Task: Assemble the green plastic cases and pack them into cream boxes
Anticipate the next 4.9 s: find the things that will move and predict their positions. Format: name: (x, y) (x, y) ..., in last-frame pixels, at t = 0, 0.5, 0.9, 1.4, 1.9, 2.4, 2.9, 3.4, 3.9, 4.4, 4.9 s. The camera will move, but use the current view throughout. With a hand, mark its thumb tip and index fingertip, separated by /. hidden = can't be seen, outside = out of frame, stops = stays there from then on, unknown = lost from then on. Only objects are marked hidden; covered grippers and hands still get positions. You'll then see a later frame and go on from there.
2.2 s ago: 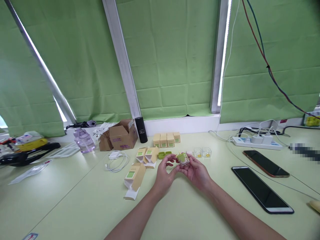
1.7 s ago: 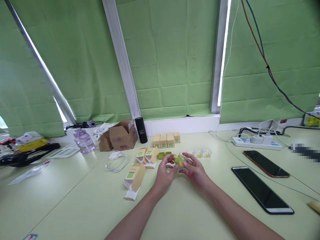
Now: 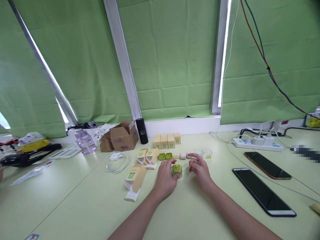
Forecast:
cream box with green label: (135, 179) (135, 179) (139, 176) (139, 176) (151, 160) (177, 151) (182, 156) (178, 164) (175, 166) (170, 161) (165, 148)
left hand: (177, 174)/(176, 162) (159, 158)/(159, 151) (138, 170)/(135, 161) (134, 181)/(135, 170) (148, 168)/(146, 155) (175, 158)/(175, 152) (175, 167)/(175, 154) (167, 166)/(171, 154) (170, 167)/(171, 159) (170, 164)/(168, 154) (164, 155)/(157, 146)
right hand: (190, 165)/(189, 156) (189, 162)/(190, 156) (190, 163)/(190, 156) (191, 165)/(190, 156) (188, 161)/(186, 157) (179, 165)/(178, 155) (182, 162)/(184, 155) (186, 169)/(181, 156) (188, 166)/(184, 156) stops

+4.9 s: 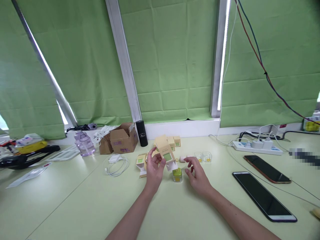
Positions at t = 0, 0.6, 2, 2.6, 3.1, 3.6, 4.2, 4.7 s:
cream box with green label: (166, 151) (175, 163) (178, 164) (178, 164) (179, 164) (181, 163) (180, 163) (178, 162)
left hand: (164, 158)/(157, 149) (171, 160)/(166, 159) (175, 168)/(175, 161) (175, 168)/(175, 161) (175, 169)/(176, 162) (180, 176)/(178, 158) (182, 176)/(177, 157) (178, 171)/(174, 159)

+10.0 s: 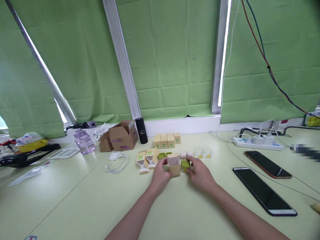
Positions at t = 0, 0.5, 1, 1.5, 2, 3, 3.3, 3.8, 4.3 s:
green plastic case with clear base: (185, 165) (185, 165) (185, 165) (185, 165) (189, 157) (183, 157) (182, 159) (180, 164) (179, 167)
cream box with green label: (174, 167) (174, 168) (175, 169) (175, 170) (177, 172) (179, 175) stops
left hand: (172, 172)/(170, 159) (169, 162)/(168, 160) (170, 162)/(169, 154) (166, 167)/(170, 155) (167, 169)/(171, 157) (170, 170)/(174, 158) stops
right hand: (190, 170)/(186, 161) (191, 171)/(186, 161) (189, 169)/(186, 161) (189, 169)/(185, 161) (190, 160)/(189, 152) (188, 161)/(184, 152) (187, 163)/(182, 154) (185, 169)/(180, 161) (184, 171)/(179, 166)

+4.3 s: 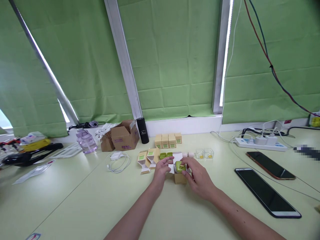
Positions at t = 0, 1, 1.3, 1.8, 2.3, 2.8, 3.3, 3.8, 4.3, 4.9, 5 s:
left hand: (170, 171)/(174, 158) (171, 171)/(175, 157) (171, 171)/(175, 157) (171, 169)/(175, 158) (170, 165)/(174, 158) (173, 166)/(174, 158) (178, 166)/(174, 159) stops
right hand: (185, 171)/(181, 166) (182, 166)/(178, 169) (182, 166)/(178, 171) (189, 163)/(184, 161) (192, 164)/(188, 157) (190, 165)/(187, 158) (189, 164)/(187, 158) (188, 165)/(187, 157) (184, 165)/(184, 159) stops

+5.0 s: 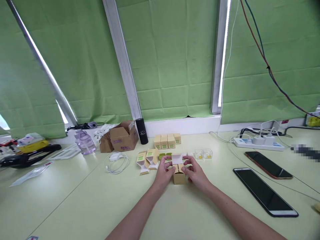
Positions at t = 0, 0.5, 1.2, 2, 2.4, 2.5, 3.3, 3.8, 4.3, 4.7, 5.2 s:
left hand: (179, 167)/(172, 159) (179, 167)/(174, 162) (179, 167)/(174, 165) (175, 163)/(175, 162) (177, 165)/(176, 163) (177, 166)/(176, 162) (177, 168)/(176, 163) (178, 169)/(176, 163) (177, 169)/(175, 162) (172, 166)/(172, 160) (171, 171)/(174, 161)
right hand: (182, 167)/(183, 159) (181, 167)/(182, 160) (183, 165)/(183, 159) (184, 168)/(184, 169) (184, 170)/(184, 171) (184, 170)/(184, 172) (183, 168)/(184, 164) (183, 169)/(183, 164) (185, 173)/(183, 163) (187, 168)/(186, 159) (187, 174)/(184, 159)

